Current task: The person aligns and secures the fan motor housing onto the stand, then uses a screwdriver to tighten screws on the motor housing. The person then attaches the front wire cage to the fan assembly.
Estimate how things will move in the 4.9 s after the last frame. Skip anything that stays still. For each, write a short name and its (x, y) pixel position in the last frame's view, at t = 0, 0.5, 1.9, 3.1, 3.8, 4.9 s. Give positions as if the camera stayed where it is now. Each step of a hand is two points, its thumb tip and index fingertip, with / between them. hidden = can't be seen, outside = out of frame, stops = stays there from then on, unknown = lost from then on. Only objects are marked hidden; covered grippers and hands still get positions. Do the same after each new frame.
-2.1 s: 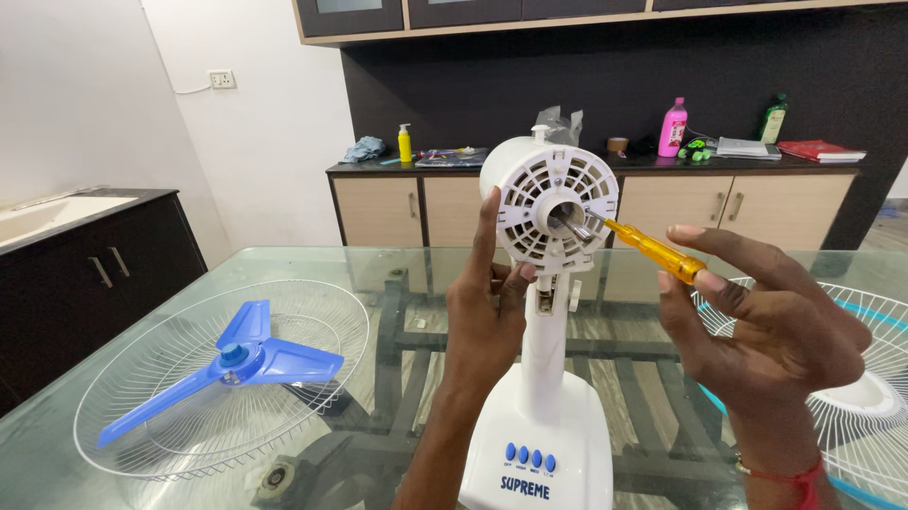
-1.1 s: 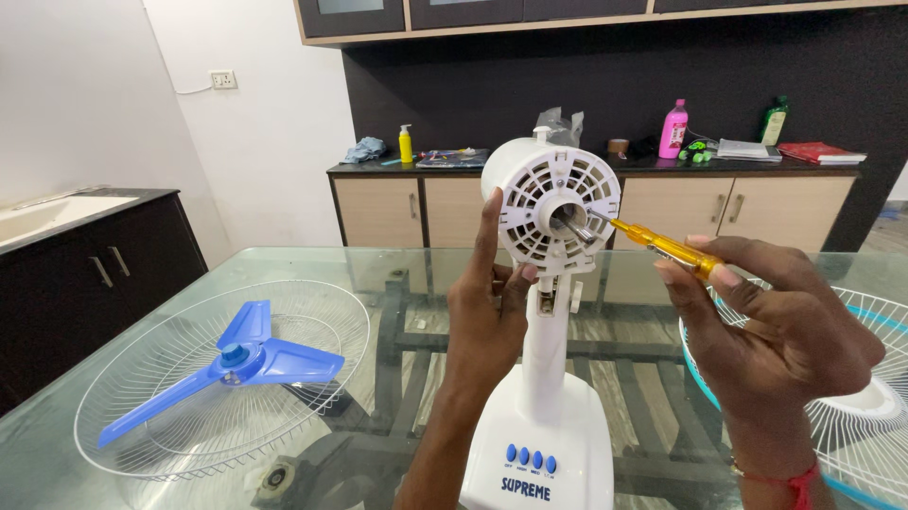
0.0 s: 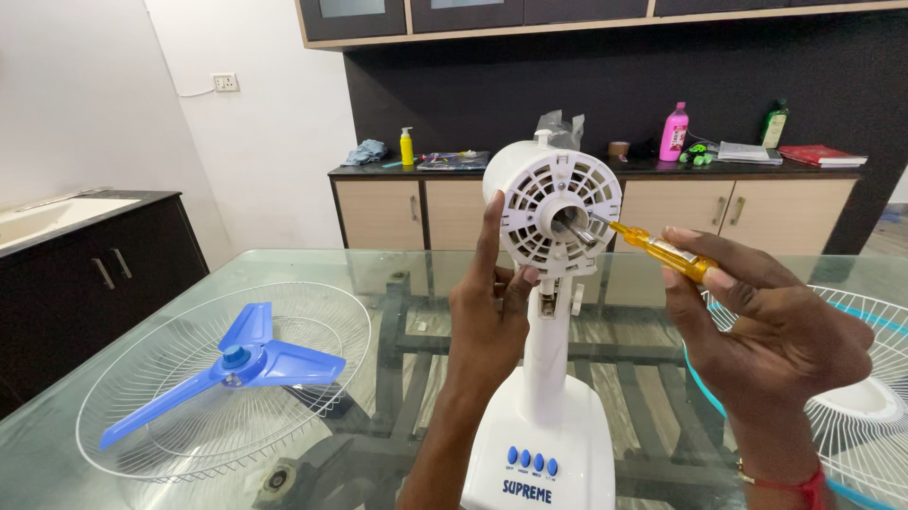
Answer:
yellow-handled screwdriver: (655, 248) (655, 250) (657, 246) (659, 234) (654, 243) (725, 293)
right hand: (671, 270)/(715, 269) (671, 271)/(717, 292) (668, 278)/(706, 283) (669, 275)/(699, 296) (660, 282)/(704, 298) (716, 245)/(741, 238)

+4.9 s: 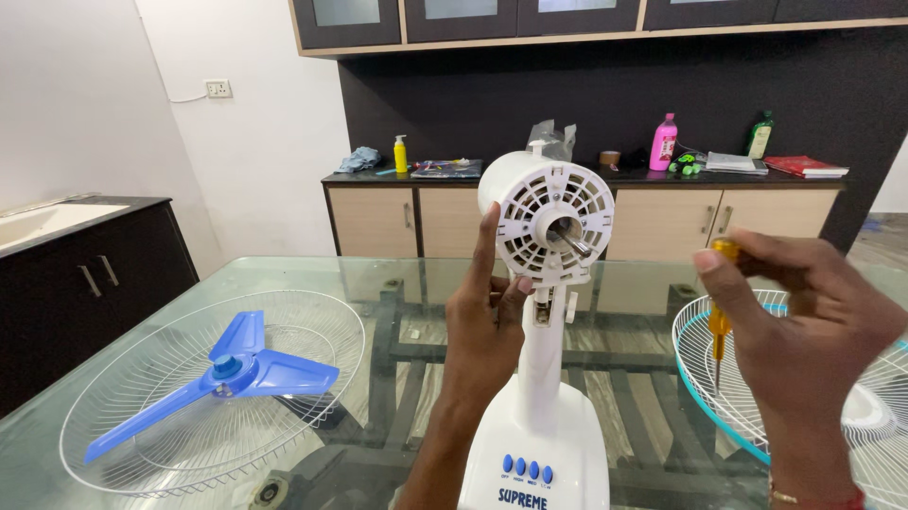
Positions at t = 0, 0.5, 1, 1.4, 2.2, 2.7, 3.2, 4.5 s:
yellow-handled screwdriver: (719, 305) (712, 408) (710, 452) (693, 450) stops
small metal screw: hidden hidden hidden hidden hidden hidden (652, 294) (572, 303)
left hand: (530, 282)/(488, 208) (531, 284)/(489, 211) (531, 283)/(487, 211) (531, 283)/(488, 211) (532, 282)/(491, 210) (535, 283)/(481, 204) (577, 295)/(571, 271) (564, 303)/(575, 282)
right hand: (708, 254)/(733, 248) (678, 400)/(672, 377) (681, 435)/(680, 421) (679, 400)/(670, 377) (670, 378)/(672, 381) (667, 347)/(666, 325) (675, 303)/(673, 286) (596, 306)/(603, 293)

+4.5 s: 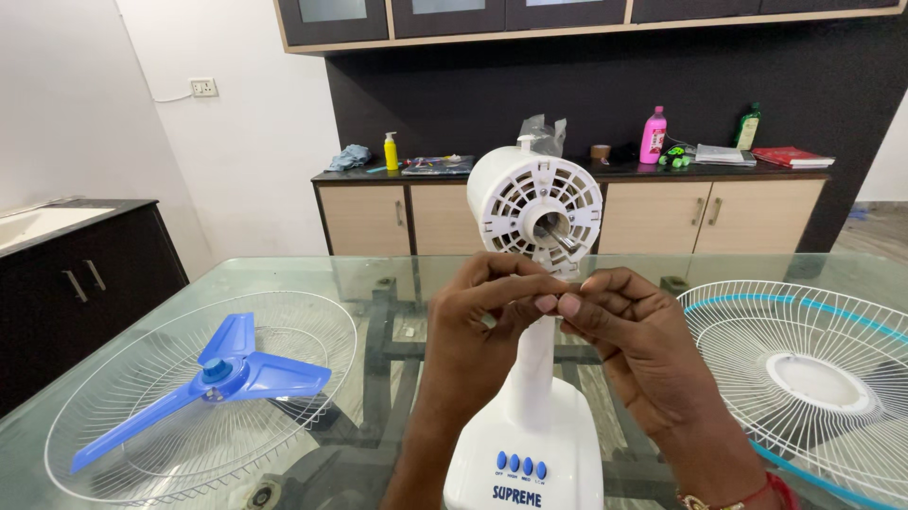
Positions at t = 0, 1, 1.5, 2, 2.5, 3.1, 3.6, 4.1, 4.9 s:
white fan motor housing on its stand: (536, 218) (517, 212) (504, 215) (504, 220) (516, 218) (517, 215) (520, 214) (524, 212) (532, 214)
small metal screw: (558, 297) hidden hidden hidden hidden hidden hidden hidden (519, 223)
left hand: (549, 298)/(559, 277) (534, 275)/(478, 208) (537, 277)/(476, 212) (531, 279)/(476, 213) (532, 280)/(475, 211) (531, 282)/(493, 206) (527, 280)/(502, 225) (531, 289)/(521, 232) (533, 284)/(522, 232)
right hand: (581, 300)/(588, 288) (525, 234)/(560, 175) (518, 231)/(513, 175) (511, 220)/(495, 151) (516, 224)/(535, 146) (514, 233)/(523, 167) (513, 235)/(527, 168) (535, 247)/(562, 145) (566, 257)/(633, 139)

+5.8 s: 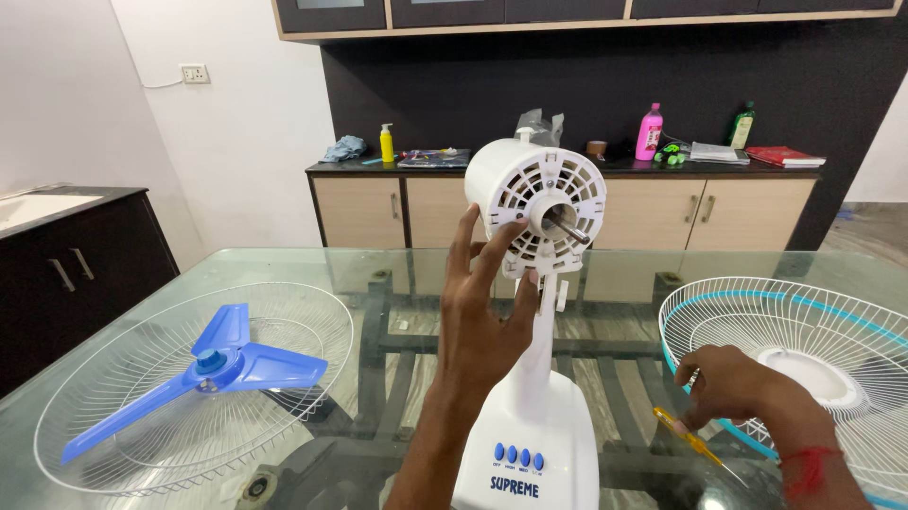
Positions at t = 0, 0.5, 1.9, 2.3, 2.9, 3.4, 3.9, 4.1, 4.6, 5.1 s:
yellow-handled screwdriver: (690, 438) (688, 440) (643, 293) (586, 267) (574, 257) (577, 254) (578, 247) (578, 245) (570, 245) (562, 250)
left hand: (531, 276)/(519, 221) (534, 280)/(519, 225) (534, 278)/(521, 220) (534, 279)/(519, 221) (536, 278)/(521, 223) (535, 278)/(520, 223) (536, 278)/(521, 222) (535, 277)/(520, 223) (534, 275)/(504, 216) (534, 278)/(474, 212)
right hand: (682, 432)/(680, 384) (675, 450)/(676, 420) (630, 302)/(706, 267) (577, 290)/(636, 265) (568, 278)/(614, 267) (578, 266)/(634, 257) (586, 261)/(630, 247) (582, 260)/(627, 244) (575, 273)/(607, 266) (570, 279)/(591, 279)

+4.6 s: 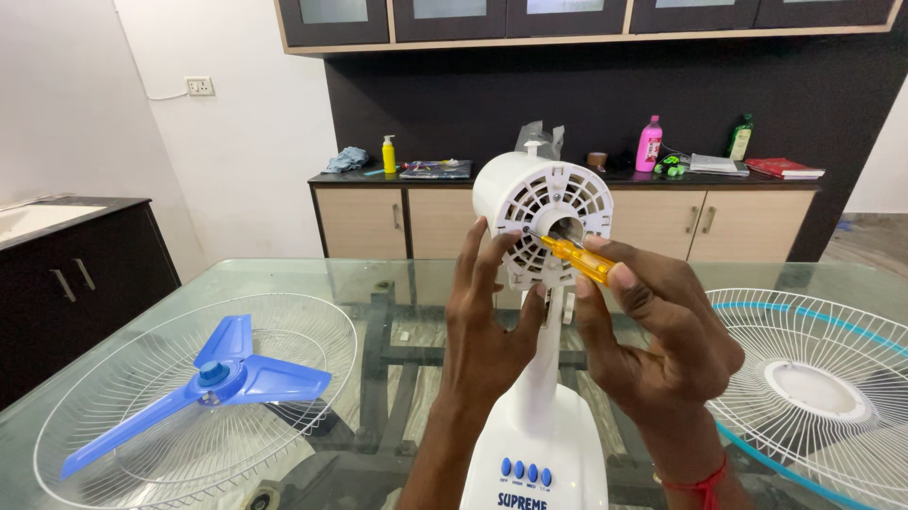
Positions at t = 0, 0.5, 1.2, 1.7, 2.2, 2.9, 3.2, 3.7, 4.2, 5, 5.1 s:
yellow-handled screwdriver: (576, 256) (568, 262) (577, 262) (575, 267) (577, 270) (574, 274) (579, 274) (588, 270) stops
left hand: (539, 286)/(509, 227) (539, 289)/(479, 223) (531, 280)/(465, 225) (544, 278)/(489, 232) (544, 286)/(521, 260) (550, 284)/(518, 279) (547, 285)/(516, 283) (548, 284)/(518, 285) stops
right hand: (581, 284)/(613, 278) (576, 290)/(597, 290) (586, 289)/(623, 294) (584, 297)/(621, 318) (580, 297)/(624, 304) (575, 299)/(615, 325) (578, 296)/(619, 320) (596, 297)/(631, 316) (590, 293)/(636, 315) stops

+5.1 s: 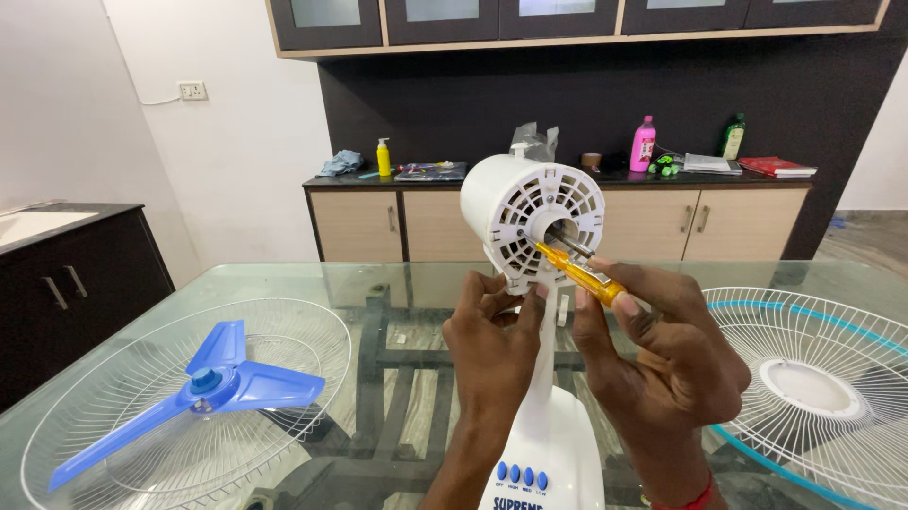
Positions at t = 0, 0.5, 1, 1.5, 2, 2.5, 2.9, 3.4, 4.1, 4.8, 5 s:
yellow-handled screwdriver: (576, 272) (578, 272) (587, 266) (568, 273) (560, 274) (551, 278) (550, 279) (553, 274) (558, 276) (565, 283) (579, 306)
small metal screw: (521, 234) (520, 232) (521, 233) (510, 227) (511, 235) (507, 236) (508, 233) (510, 234) (510, 235) (514, 241) (521, 259)
left hand: (540, 284)/(514, 291) (540, 285)/(513, 289) (540, 283)/(513, 292) (524, 261)/(483, 221) (504, 248)/(507, 225) (510, 244)/(502, 229) (510, 244)/(502, 227) (512, 244)/(500, 229) (506, 247)/(497, 233) (516, 248)/(500, 238) (514, 268)/(506, 258)
right hand: (581, 293)/(621, 311) (590, 297)/(625, 318) (592, 296)/(637, 315) (570, 299)/(615, 322) (569, 304)/(604, 313) (562, 309)/(598, 334) (552, 309)/(592, 339) (559, 311)/(597, 328) (558, 298)/(602, 330) (569, 306)/(615, 328) (574, 332)/(636, 339)

